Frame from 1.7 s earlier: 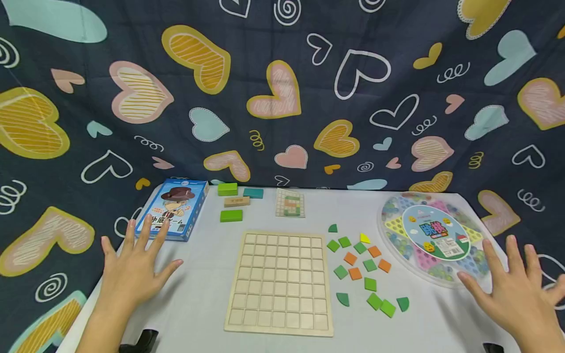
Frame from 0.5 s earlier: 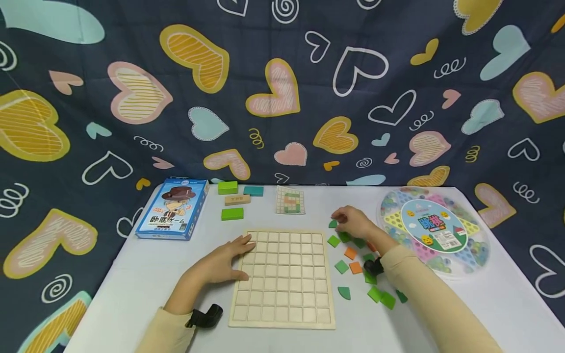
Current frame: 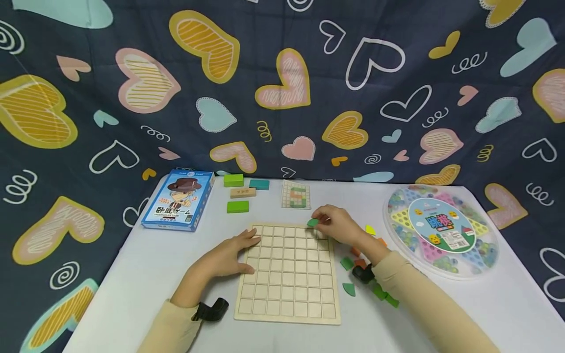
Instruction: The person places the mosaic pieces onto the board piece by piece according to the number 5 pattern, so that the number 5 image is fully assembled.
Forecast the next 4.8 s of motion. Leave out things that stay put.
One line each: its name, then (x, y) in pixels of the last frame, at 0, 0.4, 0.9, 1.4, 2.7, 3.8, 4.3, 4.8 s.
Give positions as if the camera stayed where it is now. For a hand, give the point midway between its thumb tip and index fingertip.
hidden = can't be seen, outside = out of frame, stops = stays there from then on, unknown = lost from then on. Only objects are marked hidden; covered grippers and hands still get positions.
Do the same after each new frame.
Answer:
dark green quarter-circle tile: (313, 224) (278, 239) stops
orange square tile: (360, 264) (360, 264) (360, 264) (360, 264) (304, 251) (277, 252) stops
orange square tile: (390, 257) (390, 257) (390, 257) (390, 257) (390, 257) hidden (390, 255) (305, 256)
right hand: (310, 223) (275, 240) (275, 243) (318, 230) (301, 251) (362, 246) (386, 255) (303, 258)

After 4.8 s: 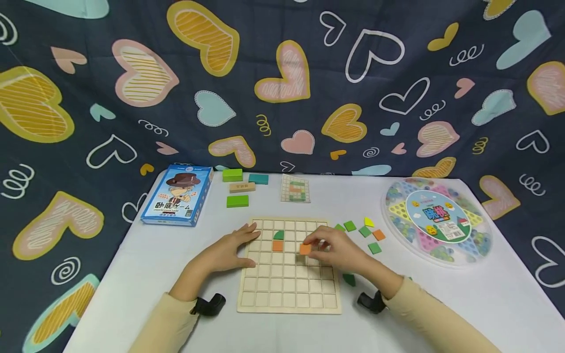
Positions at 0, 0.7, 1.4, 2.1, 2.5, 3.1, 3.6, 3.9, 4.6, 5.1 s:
orange square tile: (305, 249) (278, 257) stops
orange square tile: (379, 235) (379, 235) (379, 235) (357, 239) (301, 257) (289, 258) stops
orange square tile: (360, 248) (360, 248) (360, 248) (360, 248) (360, 248) (360, 248) (360, 248) (360, 249) (305, 257) (301, 258)
right hand: (304, 251) (277, 256) (376, 231) (353, 242) (298, 257) (298, 254) (355, 253) (355, 255) (299, 260) (309, 247)

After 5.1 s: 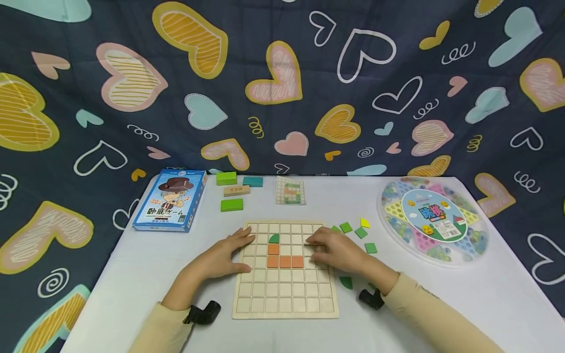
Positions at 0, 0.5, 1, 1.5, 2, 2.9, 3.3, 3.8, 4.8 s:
bright green square tile: (335, 229) (335, 232) (321, 232) (285, 238) stops
bright green square tile: (346, 227) (346, 227) hidden hidden hidden (313, 235) (297, 239) stops
sea-green square tile: (361, 232) (361, 232) (361, 232) (361, 232) (361, 232) (361, 232) (361, 232) (361, 232) (311, 239)
right hand: (304, 250) (332, 231) (318, 233) (281, 240) (299, 227) (308, 236) (292, 242) (344, 228) (307, 240)

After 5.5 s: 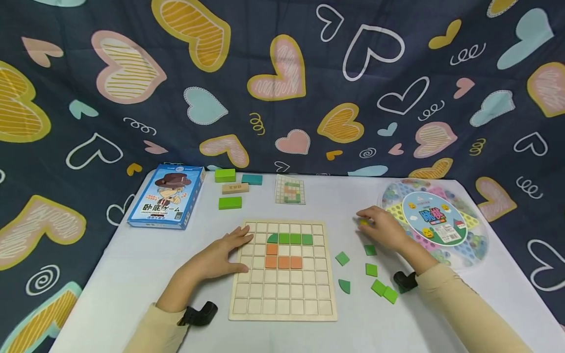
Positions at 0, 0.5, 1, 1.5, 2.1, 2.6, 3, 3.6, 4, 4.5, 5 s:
yellow quarter-circle tile: (363, 223) (364, 224) (314, 259) (308, 262) stops
sea-green square tile: (342, 258) (342, 258) hidden hidden (343, 258) (314, 273) stops
bright green square tile: (371, 270) (371, 270) (371, 270) (371, 270) (371, 270) (371, 270) (371, 270) (371, 270) (370, 264) (317, 289) (311, 288)
right hand: (353, 221) (358, 226) (311, 258) (304, 259) (337, 258) (309, 275) (311, 273) (364, 266) (364, 268) (313, 289) (305, 290)

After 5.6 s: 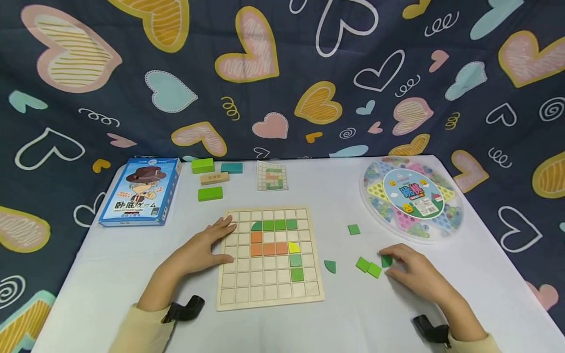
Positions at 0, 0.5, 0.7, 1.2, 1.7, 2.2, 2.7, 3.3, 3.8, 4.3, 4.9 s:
dark green quarter-circle tile: (387, 261) (371, 263) (329, 281) (298, 288) stops
sea-green square tile: (354, 229) (354, 229) (354, 229) (354, 229) (354, 229) (353, 229) (303, 274) (285, 290) stops
bright green square tile: (374, 270) (374, 270) (374, 270) (374, 270) (374, 270) (374, 270) (374, 270) (374, 270) (374, 269) (374, 268) (308, 279)
right hand: (376, 262) (363, 264) (325, 281) (292, 290) (315, 258) (348, 231) (300, 276) (278, 293) (327, 265) (371, 270) (306, 282)

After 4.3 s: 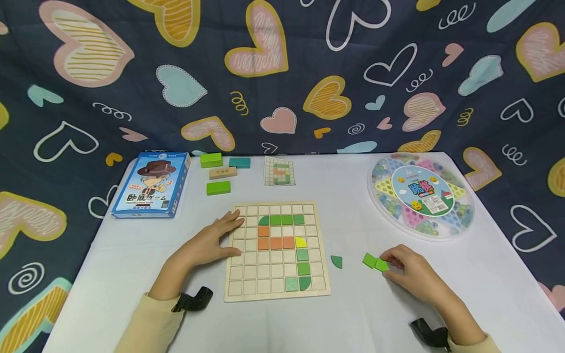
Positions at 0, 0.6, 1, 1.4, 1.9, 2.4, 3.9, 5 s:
bright green square tile: (381, 265) (315, 274) (278, 285) stops
dark green quarter-circle tile: (336, 261) (336, 261) (336, 261) (336, 261) (336, 261) (336, 261) (264, 285) (264, 285)
bright green square tile: (369, 260) (369, 260) (369, 260) (369, 260) (369, 260) (369, 260) (369, 260) (347, 253)
right hand: (378, 267) (313, 276) (275, 287) (274, 286) (315, 256) (340, 258) (263, 285) (350, 255)

